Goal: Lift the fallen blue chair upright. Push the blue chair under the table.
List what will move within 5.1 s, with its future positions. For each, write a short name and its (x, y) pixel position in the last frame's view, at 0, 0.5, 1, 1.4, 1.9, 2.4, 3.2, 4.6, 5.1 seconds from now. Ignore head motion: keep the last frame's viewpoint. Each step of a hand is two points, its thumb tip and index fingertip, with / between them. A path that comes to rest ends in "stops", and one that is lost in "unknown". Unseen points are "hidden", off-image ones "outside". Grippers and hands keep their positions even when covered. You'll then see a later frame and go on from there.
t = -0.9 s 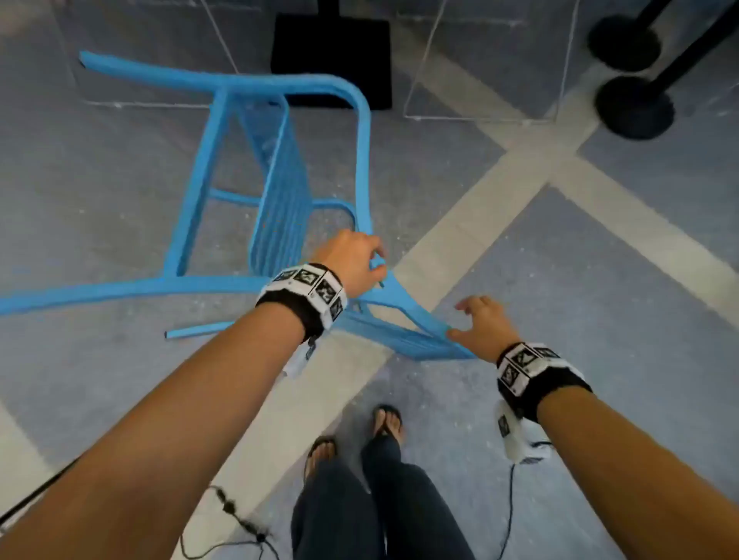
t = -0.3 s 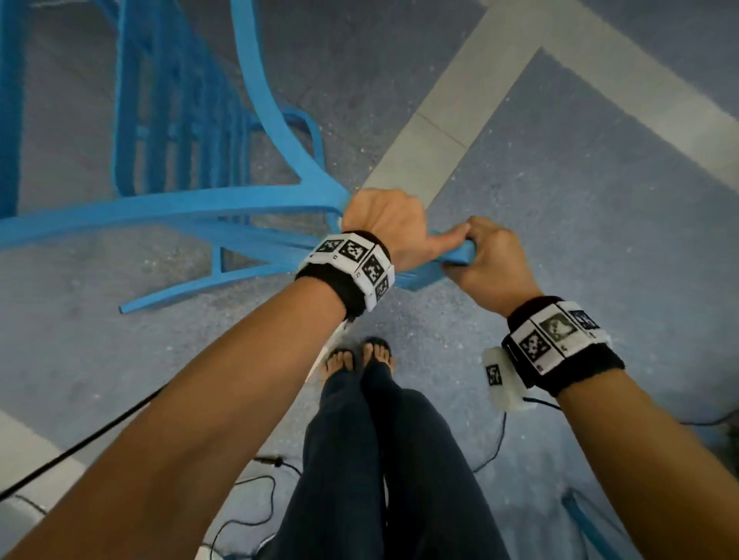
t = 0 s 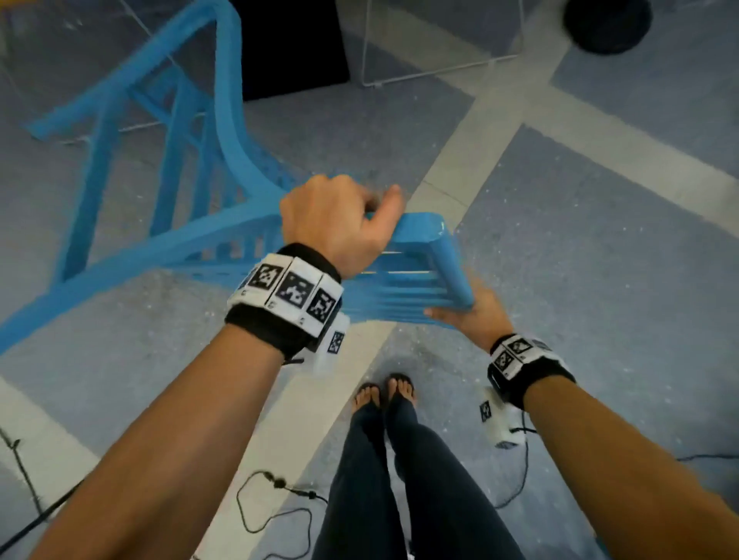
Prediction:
blue slatted armchair: (231, 214) (184, 319) (126, 387) (182, 371) (192, 303) (153, 68) outside outside outside
right hand: (425, 313)/(442, 296) (411, 284)/(468, 273) (267, 431)/(329, 418) (283, 451)/(309, 452) (302, 340)/(339, 370) (269, 97)/(295, 132) outside outside outside

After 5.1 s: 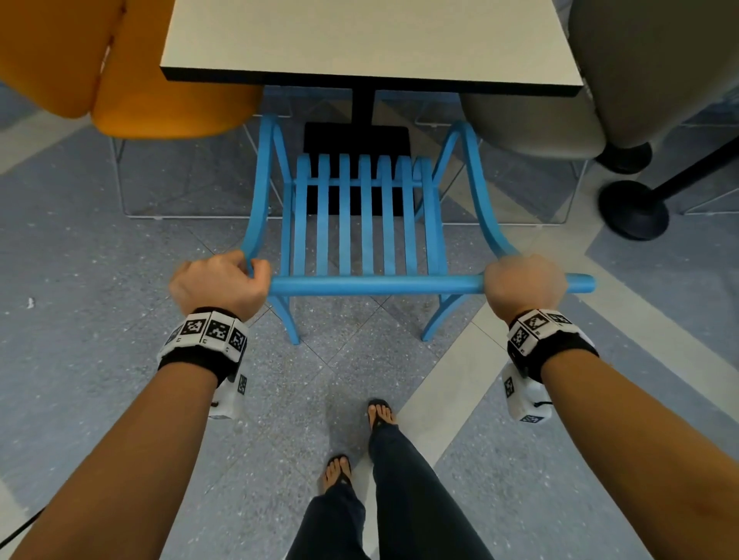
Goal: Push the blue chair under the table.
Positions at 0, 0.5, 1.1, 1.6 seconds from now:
left hand: (257, 258)/(251, 285) (259, 262)/(252, 287) (264, 253)/(257, 277) (266, 254)/(260, 272)
right hand: (498, 263)/(500, 288) (501, 270)/(506, 295) (502, 261)/(508, 286) (499, 256)/(510, 276)

